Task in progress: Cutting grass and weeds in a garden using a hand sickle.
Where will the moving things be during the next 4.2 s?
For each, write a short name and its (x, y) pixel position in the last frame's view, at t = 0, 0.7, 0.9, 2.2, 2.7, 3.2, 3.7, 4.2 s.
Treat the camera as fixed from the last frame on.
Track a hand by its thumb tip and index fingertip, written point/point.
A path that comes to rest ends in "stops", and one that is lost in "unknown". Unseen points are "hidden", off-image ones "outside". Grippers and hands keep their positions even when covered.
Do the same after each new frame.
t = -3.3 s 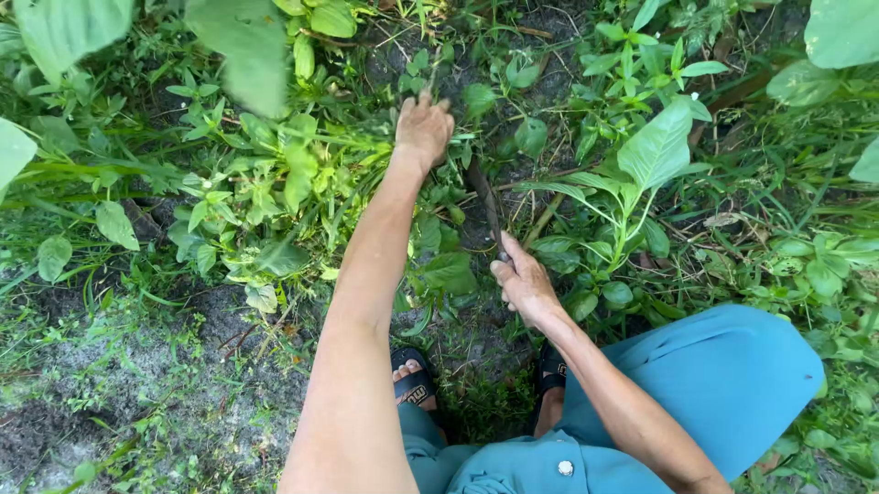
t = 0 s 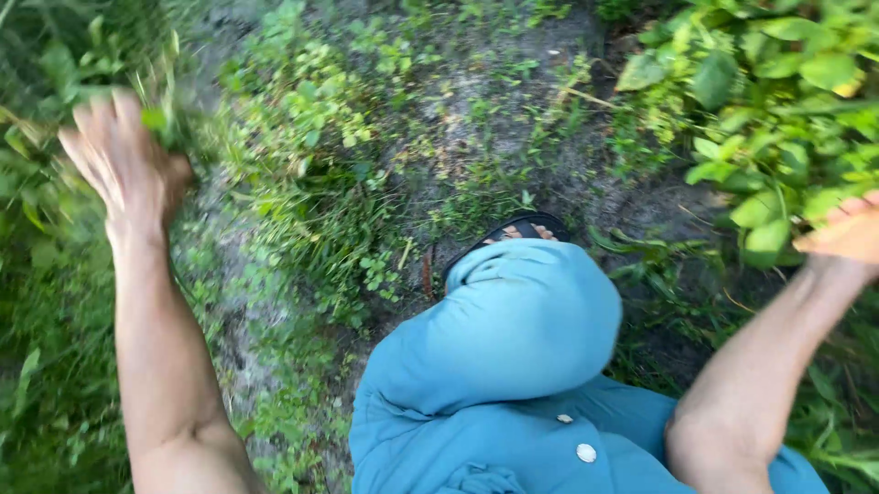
curved hand sickle: hidden outside outside (786, 317) (756, 273) (731, 263) (733, 258) (716, 256)
small bunch of weeds: hidden hidden hidden hidden hidden hidden (688, 188) (659, 209)
left hand: (159, 158)/(151, 137) (523, 124)/(542, 99) (670, 177)/(695, 183) (812, 180)/(817, 180) (672, 205)/(694, 206) (698, 216)/(725, 201) (668, 227)/(664, 219) (667, 227)/(665, 221)

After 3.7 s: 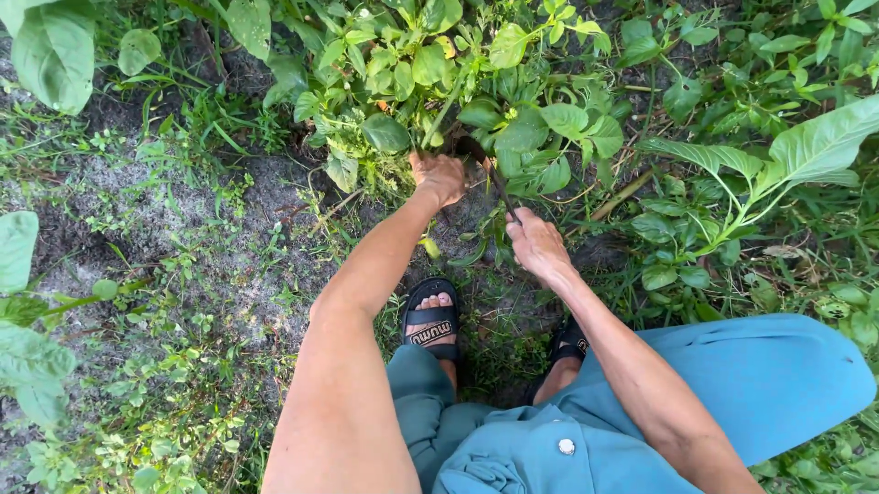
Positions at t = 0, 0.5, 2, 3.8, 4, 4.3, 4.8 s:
curved hand sickle: (499, 184) (491, 192) (582, 226) (508, 236) (549, 210) (492, 156) (537, 192)
small bunch of weeds: (435, 151) (441, 179) (489, 196) (419, 177) (415, 165) (433, 129) (438, 156)
left hand: (457, 187)/(450, 183) (459, 184)/(454, 179) (493, 212)/(489, 205) (408, 174)/(407, 160) (419, 171)/(422, 152) (423, 138)/(435, 115) (450, 173)/(447, 147)
right hand: (511, 229)/(506, 224) (499, 221)/(494, 217) (600, 276)/(591, 271) (535, 275)/(534, 275) (561, 264)/(550, 266) (504, 189)/(506, 209) (557, 235)/(554, 242)

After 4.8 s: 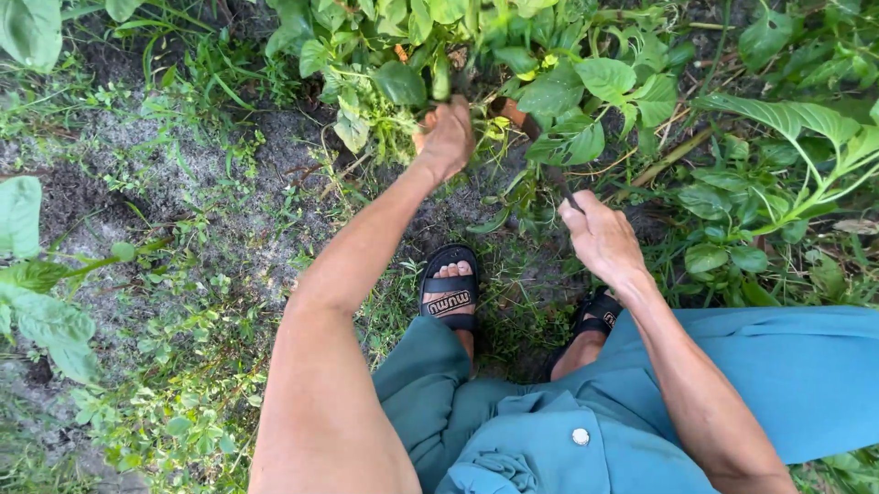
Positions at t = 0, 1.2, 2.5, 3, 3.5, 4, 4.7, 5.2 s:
curved hand sickle: (547, 162) (578, 93) (617, 68) (585, 106) (576, 191) (527, 124) (447, 98) (444, 148)
small bunch of weeds: (446, 121) hidden hidden outside outside hidden hidden hidden
left hand: (459, 140)/(457, 111) (476, 161)/(479, 145) (471, 5)/outside outside outside unknown
right hand: (565, 209)/(563, 217) (574, 167)/(563, 165) (594, 159)/(586, 150) (570, 165)/(570, 184) (560, 264)/(549, 273) (509, 210)/(508, 206) (441, 188)/(440, 179) (455, 234)/(454, 218)

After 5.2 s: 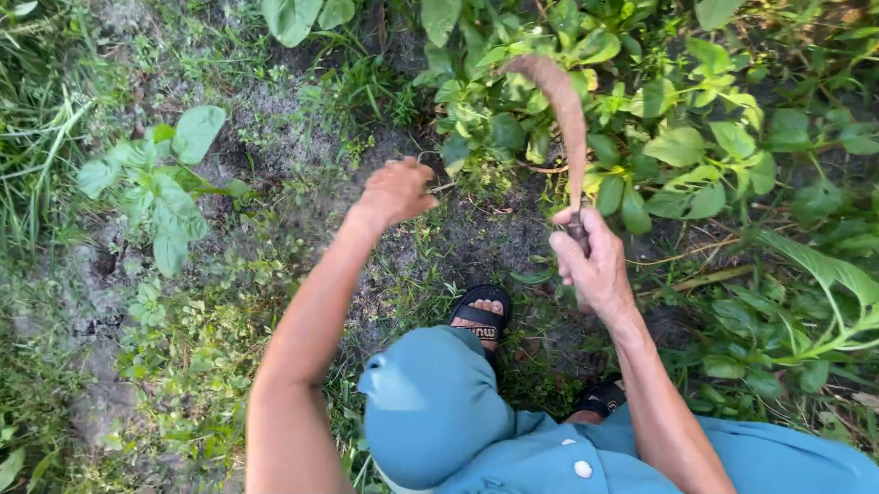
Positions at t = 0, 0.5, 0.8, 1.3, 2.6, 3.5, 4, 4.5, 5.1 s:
curved hand sickle: (575, 158) (547, 116) (546, 99) (472, 76) (811, 18) (696, 197) (715, 222) (725, 180) (615, 142)
tall broad-leaved amaranth plant: (299, 14) hidden hidden hidden outside outside outside outside outside
left hand: (433, 200)/(427, 180) (414, 190)/(408, 178) (390, 183)/(390, 175) (419, 155)/(414, 139) outside (458, 41)/(478, 17) (469, 51)/(470, 39) outside (587, 63)/(574, 28)
right hand: (555, 230)/(554, 220) (563, 168)/(566, 163) (556, 148)/(555, 145) (483, 141)/(483, 136) (743, 102)/(744, 83) (626, 213)/(620, 218) (664, 232)/(650, 235) (647, 201)/(636, 201) (583, 194)/(569, 193)

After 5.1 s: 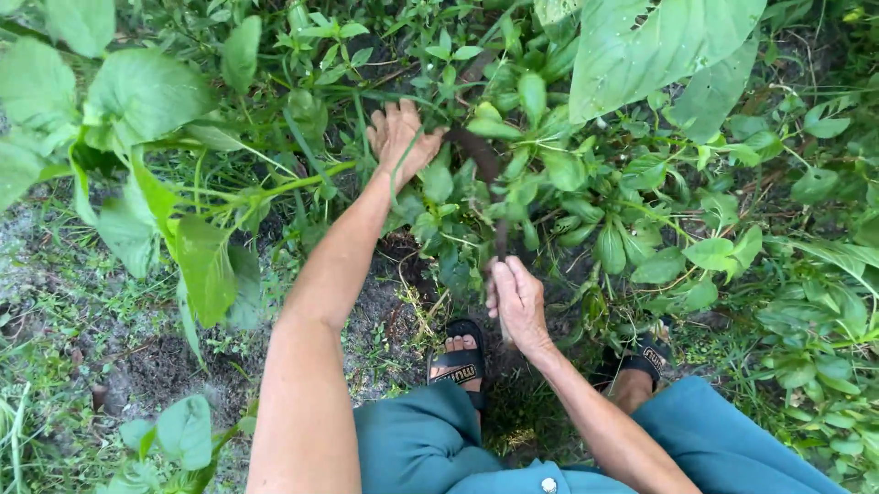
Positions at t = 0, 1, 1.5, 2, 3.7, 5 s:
curved hand sickle: (496, 206) (441, 144) (515, 212) (576, 170) (583, 157) (535, 228)
bunch of leafy weeds and grass: (398, 89) (391, 71) (378, 12) (415, 60) hidden (507, 69)
left hand: (440, 134)/(411, 111) (400, 55)/(414, 75) (420, 6)/(421, 31) (433, 71)/(446, 80) unknown
right hand: (497, 269)/(487, 272) (441, 188)/(441, 189) (501, 286)/(494, 281) (525, 238)/(517, 235) (554, 243)/(588, 182) (529, 293)/(529, 255)

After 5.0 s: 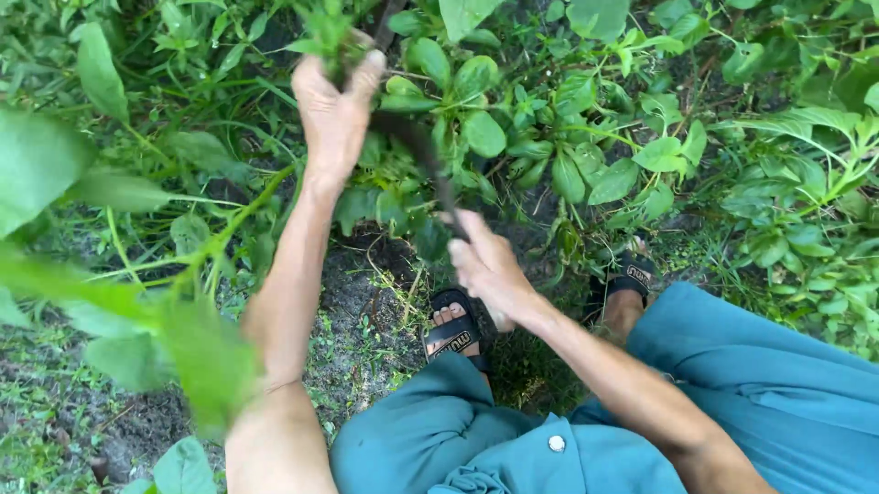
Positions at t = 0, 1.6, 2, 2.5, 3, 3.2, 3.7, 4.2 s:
curved hand sickle: (438, 178) (460, 129) (324, 207) (365, 260) (427, 91) (483, 86) (429, 84) (343, 157)
bunch of leafy weeds and grass: (330, 30) hidden (123, 91) outside outside (110, 182) (233, 147) (242, 174)
left hand: (381, 61)/(372, 42) (104, 39)/(136, 53) (142, 51)/(103, 66) outside outside (144, 160)/(140, 156) (260, 148)/(260, 147) (260, 172)/(263, 169)
right hand: (454, 243)/(444, 207) (463, 214)/(451, 186) (364, 254)/(349, 228) (415, 250)/(393, 241) (429, 160)/(421, 149) (487, 135)/(483, 126) (435, 158)/(425, 150) (370, 216)/(361, 218)

